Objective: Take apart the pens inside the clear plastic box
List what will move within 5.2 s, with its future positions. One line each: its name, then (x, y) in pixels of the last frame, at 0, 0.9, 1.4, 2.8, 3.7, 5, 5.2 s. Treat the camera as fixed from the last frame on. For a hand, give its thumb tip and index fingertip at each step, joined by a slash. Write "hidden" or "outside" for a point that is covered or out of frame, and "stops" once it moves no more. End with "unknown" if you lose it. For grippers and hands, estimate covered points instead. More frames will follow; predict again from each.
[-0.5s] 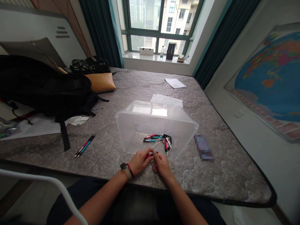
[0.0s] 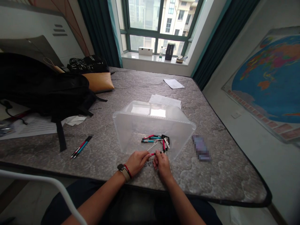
red pen with black grip: (152, 154) (149, 155) (148, 155) (140, 150) (144, 153) (150, 154) (148, 153)
left hand: (151, 154)/(148, 161) (147, 156)/(145, 161) (147, 156)/(143, 160) (143, 153)/(143, 153) (152, 153)/(152, 157) (154, 155)/(153, 161) (152, 153)/(152, 161)
right hand: (157, 150)/(156, 158) (154, 153)/(155, 159) (153, 155)/(154, 156) (161, 149)/(162, 149) (159, 151)/(160, 148) (159, 151)/(161, 149) (160, 150)/(162, 149)

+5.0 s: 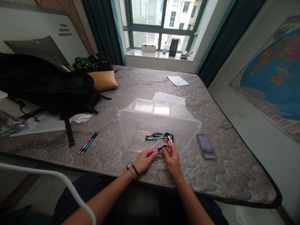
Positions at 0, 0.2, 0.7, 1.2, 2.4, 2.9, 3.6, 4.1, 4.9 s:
red pen with black grip: (154, 152) (152, 151) (144, 147) (150, 151) (155, 154) (146, 149) (148, 147) (151, 153) (152, 148)
left hand: (158, 152)/(157, 158) (156, 151)/(155, 158) (150, 145)/(150, 151) (154, 150)/(152, 156) (156, 155)/(156, 160) (149, 150)/(151, 152) (149, 144)/(147, 143) (149, 143)/(151, 149) (145, 141)/(148, 144)
right hand: (163, 149)/(165, 147) (164, 148)/(166, 147) (158, 153)/(159, 152) (158, 151)/(157, 150) (156, 153)/(154, 154) (164, 150)/(166, 144) (156, 153)/(153, 151) (159, 152)/(157, 151) (161, 151)/(160, 151)

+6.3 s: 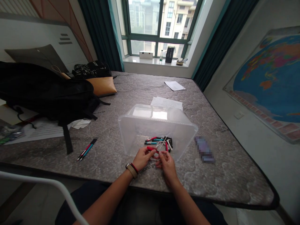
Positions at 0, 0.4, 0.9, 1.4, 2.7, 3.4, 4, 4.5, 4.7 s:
red pen with black grip: (152, 149) (152, 148) (149, 146) (149, 146) (142, 141) (149, 146) (148, 147) stops
left hand: (156, 150)/(157, 149) (156, 149)/(156, 149) (152, 146)/(152, 147) (154, 147)/(153, 148) (147, 141)/(145, 142) (153, 147)/(152, 147) stops
right hand: (160, 152)/(159, 153) (162, 151)/(158, 158) (161, 159)/(163, 156) (161, 158)/(161, 159) (154, 154)/(153, 155) (159, 148)/(153, 158) (157, 151)/(154, 158) (160, 150)/(154, 160) (157, 152)/(154, 157)

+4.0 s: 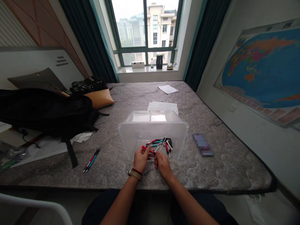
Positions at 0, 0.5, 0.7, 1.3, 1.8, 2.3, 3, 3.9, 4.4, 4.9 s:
red pen with black grip: (148, 149) (149, 150) (149, 150) (148, 149) (142, 147) (145, 147) (156, 154) (166, 146) (159, 148) (159, 148)
left hand: (151, 146)/(150, 150) (151, 146)/(151, 150) (152, 146)/(151, 150) (151, 146)/(150, 150) (143, 143)/(144, 147) (146, 144)/(147, 146) (159, 156)/(159, 159) (163, 172)/(161, 172) (160, 171)/(160, 169) (95, 164)/(96, 167)
right hand: (157, 151)/(155, 159) (160, 150)/(155, 161) (157, 152)/(155, 158) (159, 150)/(156, 160) (142, 183)/(149, 189) (160, 154)/(159, 162) (160, 152)/(160, 156) (158, 155)/(163, 142) (154, 161)/(152, 159) (154, 170)/(153, 168)

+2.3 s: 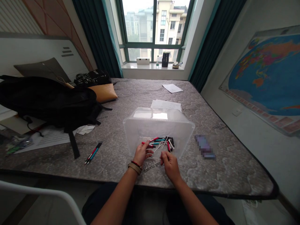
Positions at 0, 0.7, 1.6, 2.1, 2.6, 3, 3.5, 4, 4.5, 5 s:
red pen with black grip: (147, 144) (158, 152) (168, 145) (161, 146) stops
blue pen with black grip: (95, 153) (95, 153) (95, 153) (95, 153) (95, 153) (95, 151) (96, 148) (141, 164) (152, 155) (150, 151)
red pen with black grip: (93, 152) (93, 152) (93, 152) (93, 152) (90, 152) (87, 152) (84, 152) (86, 151) stops
left hand: (149, 141)/(150, 144) (162, 155)/(160, 158) (164, 170)/(162, 170) (161, 169)/(161, 167) (98, 157)/(98, 159) (103, 151)/(100, 148) (100, 149)/(99, 148) (144, 165)/(147, 161) (153, 157)/(155, 154) (154, 150)/(154, 150)
right hand: (163, 153)/(161, 160) (163, 150)/(163, 154) (161, 153)/(166, 141) (156, 158)/(154, 156) (156, 168)/(154, 166) (164, 171)/(163, 170) (164, 173)/(163, 169) (161, 169)/(163, 172) (154, 148)/(157, 159) (155, 147)/(158, 152)

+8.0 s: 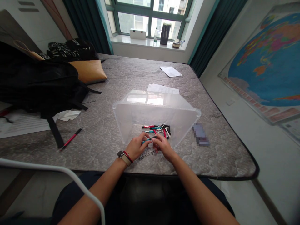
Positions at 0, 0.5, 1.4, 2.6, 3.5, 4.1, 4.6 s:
blue pen with black grip: (147, 140) (147, 143) (147, 143) (143, 138) (142, 136) (147, 146) hidden
thin white ink refill: hidden hidden hidden (162, 131) (160, 134) (158, 139) (165, 131)
left hand: (151, 141)/(150, 139) (151, 143)/(151, 140) (152, 143)/(150, 140) (147, 137)/(148, 138) (146, 135)/(148, 137) (154, 144)/(153, 150) (166, 165)/(162, 160)
right hand: (152, 138)/(153, 142) (151, 139)/(153, 143) (153, 137)/(155, 142) (164, 129)/(165, 137) (162, 132)/(162, 135) (154, 137)/(156, 141) (162, 132)/(162, 130)

